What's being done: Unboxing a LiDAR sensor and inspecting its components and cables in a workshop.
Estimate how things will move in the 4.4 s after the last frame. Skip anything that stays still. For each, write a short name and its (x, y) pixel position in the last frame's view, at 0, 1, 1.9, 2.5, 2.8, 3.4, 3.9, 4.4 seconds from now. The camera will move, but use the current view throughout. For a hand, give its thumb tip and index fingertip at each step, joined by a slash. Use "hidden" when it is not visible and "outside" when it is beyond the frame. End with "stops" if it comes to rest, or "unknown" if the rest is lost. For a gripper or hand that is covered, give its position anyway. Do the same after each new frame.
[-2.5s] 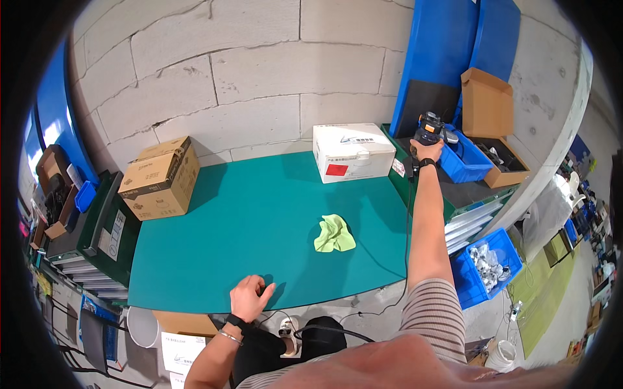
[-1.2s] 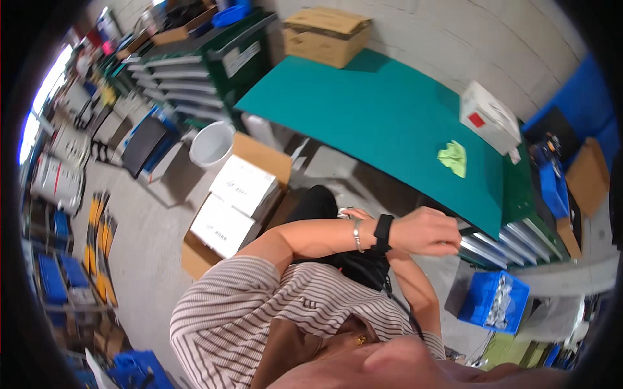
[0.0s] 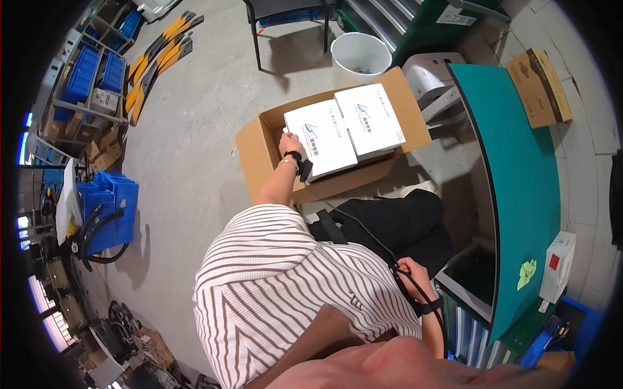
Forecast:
white LiDAR product box: (321, 139) (320, 143) (325, 139) (324, 146) (328, 173) (329, 142) (463, 143) (529, 240)
left hand: (295, 136)/(290, 135) (300, 158)/(299, 163) (313, 161)/(305, 160) (307, 169)/(311, 173) (307, 198)/(310, 197) (299, 177)/(310, 176) (396, 159)/(406, 147) (496, 214)/(482, 192)
right hand: (400, 270)/(401, 265) (393, 269)/(396, 261) (398, 252)/(398, 247) (388, 188)/(387, 185) (362, 175)/(365, 176) (354, 182)/(373, 152) (457, 214)/(493, 194) (527, 253)/(532, 241)

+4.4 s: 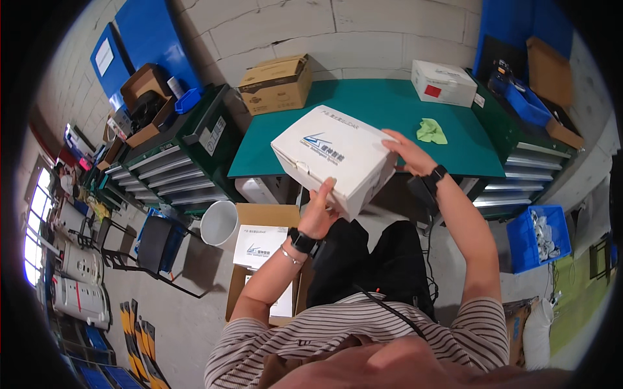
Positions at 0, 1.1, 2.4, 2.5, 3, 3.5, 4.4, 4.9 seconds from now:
white LiDAR product box: (336, 159) (352, 133) (349, 136) (346, 138) (344, 134) (352, 133) stops
left hand: (329, 182)/(325, 183) (342, 165)/(341, 148) (341, 176)/(350, 166) (340, 176)/(349, 165) (337, 160)/(333, 142) (343, 158)/(334, 130) (344, 154)/(335, 128) (346, 157)/(333, 124)
right hand: (383, 143)/(383, 132) (369, 165)/(364, 148) (358, 136)/(355, 131) (357, 111)/(353, 104) (366, 132)/(358, 112) (387, 116)/(385, 118) (377, 122)/(396, 117) (376, 114)/(381, 106)

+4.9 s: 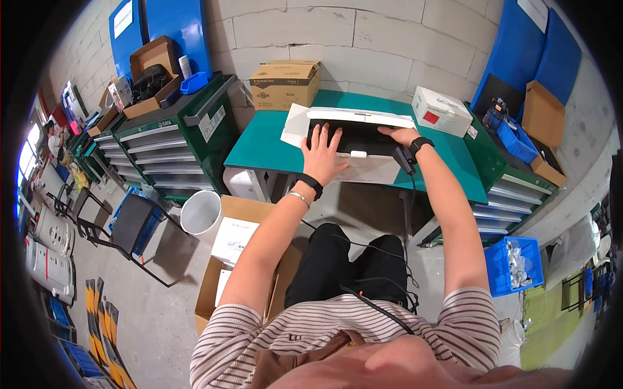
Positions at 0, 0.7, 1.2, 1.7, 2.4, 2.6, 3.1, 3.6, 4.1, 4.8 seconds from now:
white LiDAR product box: (354, 143) (369, 144) (355, 150) (355, 150) (351, 139) (349, 138) (351, 140) (357, 135) (356, 140) (355, 142)
black foam sheet: (354, 137) (386, 94) (364, 86) (326, 99) (279, 72) stops
left hand: (345, 164)/(339, 129) (349, 160)/(340, 118) (341, 137)/(321, 115) (275, 122)/(272, 132) (257, 94)/(259, 101) (263, 82)/(265, 86) (275, 90)/(273, 90) (350, 148)/(352, 129) (345, 147)/(347, 143) (351, 144)/(350, 144)
right hand: (379, 128)/(383, 122) (414, 101)/(418, 99) (397, 90)/(408, 86) (364, 106)/(370, 102) (359, 150)/(362, 141) (358, 150)/(361, 142) (358, 147)/(360, 140) (368, 139)/(368, 128) (417, 157)/(422, 141) (406, 89)/(409, 87)

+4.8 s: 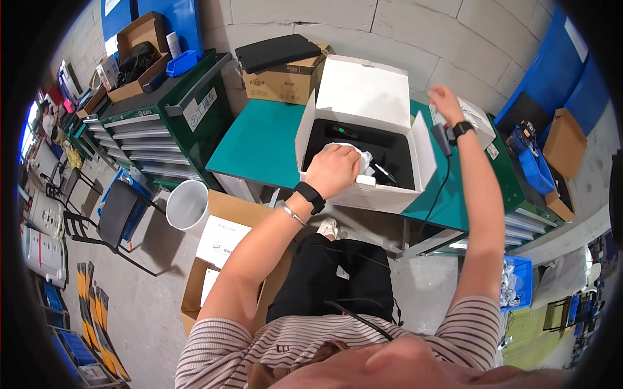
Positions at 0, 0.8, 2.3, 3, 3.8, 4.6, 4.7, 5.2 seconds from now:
black power adapter with cord: hidden hidden (466, 233) (464, 188) hidden (466, 193) stops
left hand: (356, 160)/(355, 159) (357, 161)/(356, 158) (362, 274)/(371, 251) outside outside (339, 183)/(343, 140) stops
right hand: (427, 93)/(431, 90) (351, 127)/(355, 116) (466, 235)/(460, 229) (465, 186)/(458, 186) (442, 150)/(446, 138) (359, 171)/(379, 173) (358, 171)/(379, 172) (356, 167)/(385, 163)

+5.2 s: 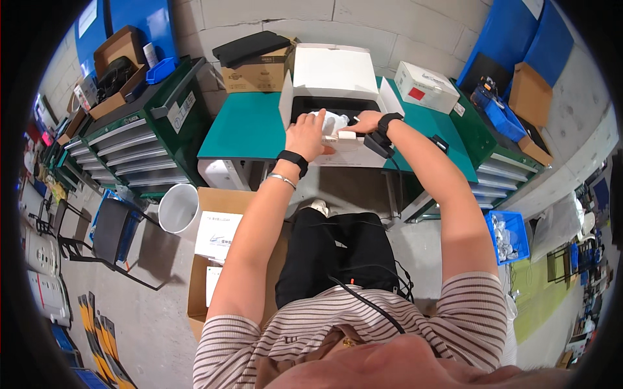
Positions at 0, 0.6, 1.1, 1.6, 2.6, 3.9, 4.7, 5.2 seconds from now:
white LiDAR product box: (336, 124) (336, 126) (321, 118) (337, 126) (332, 108) (318, 104) (316, 112) (311, 112)
cylindrical LiDAR sensor with coiled cable: (330, 124) (330, 124) (330, 124) (332, 123) (333, 105) (317, 92) (307, 99) (312, 79)
translucent white plastic bag: (332, 123) (332, 123) (332, 123) (334, 122) (335, 105) (318, 92) (309, 99) (314, 80)
left hand: (323, 151)/(318, 112) (326, 153)/(319, 112) (315, 149)/(306, 110) (328, 139)/(319, 114) (313, 125)/(325, 91) (304, 109)/(308, 75) (304, 110)/(301, 81) (302, 88)/(313, 54)
right hand: (334, 135)/(359, 131) (331, 137)/(358, 139) (318, 116)/(341, 112) (345, 98)/(355, 115) (369, 80)/(364, 96) (344, 70)/(345, 89) (359, 77)/(346, 92) (363, 75)/(350, 89)

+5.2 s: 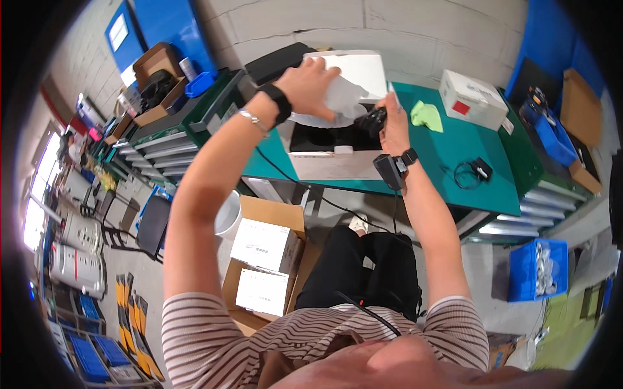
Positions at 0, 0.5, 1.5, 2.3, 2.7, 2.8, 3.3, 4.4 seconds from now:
white LiDAR product box: (338, 136) (338, 136) (346, 135) (309, 148) (272, 128) (270, 125) (269, 118) (267, 127)
cylindrical LiDAR sensor with coiled cable: (337, 101) (447, 155) (417, 166) stops
translucent white plastic bag: (338, 102) (446, 154) (417, 168) (417, 168) (417, 168) (417, 168) (417, 168) (407, 166)
left hand: (327, 111)/(338, 73) (429, 165)/(446, 125) (349, 152)/(347, 131) (293, 181)/(294, 171) (257, 157)/(257, 145) (253, 152)/(253, 140) (251, 145)/(249, 131) (380, 173)/(374, 169)
right hand: (394, 94)/(381, 109) (498, 149)/(483, 162) (456, 164)/(450, 176) (459, 165)/(453, 176) (459, 166)/(454, 177) (458, 167)/(453, 177) (458, 164)/(453, 174) (454, 161)/(446, 170)

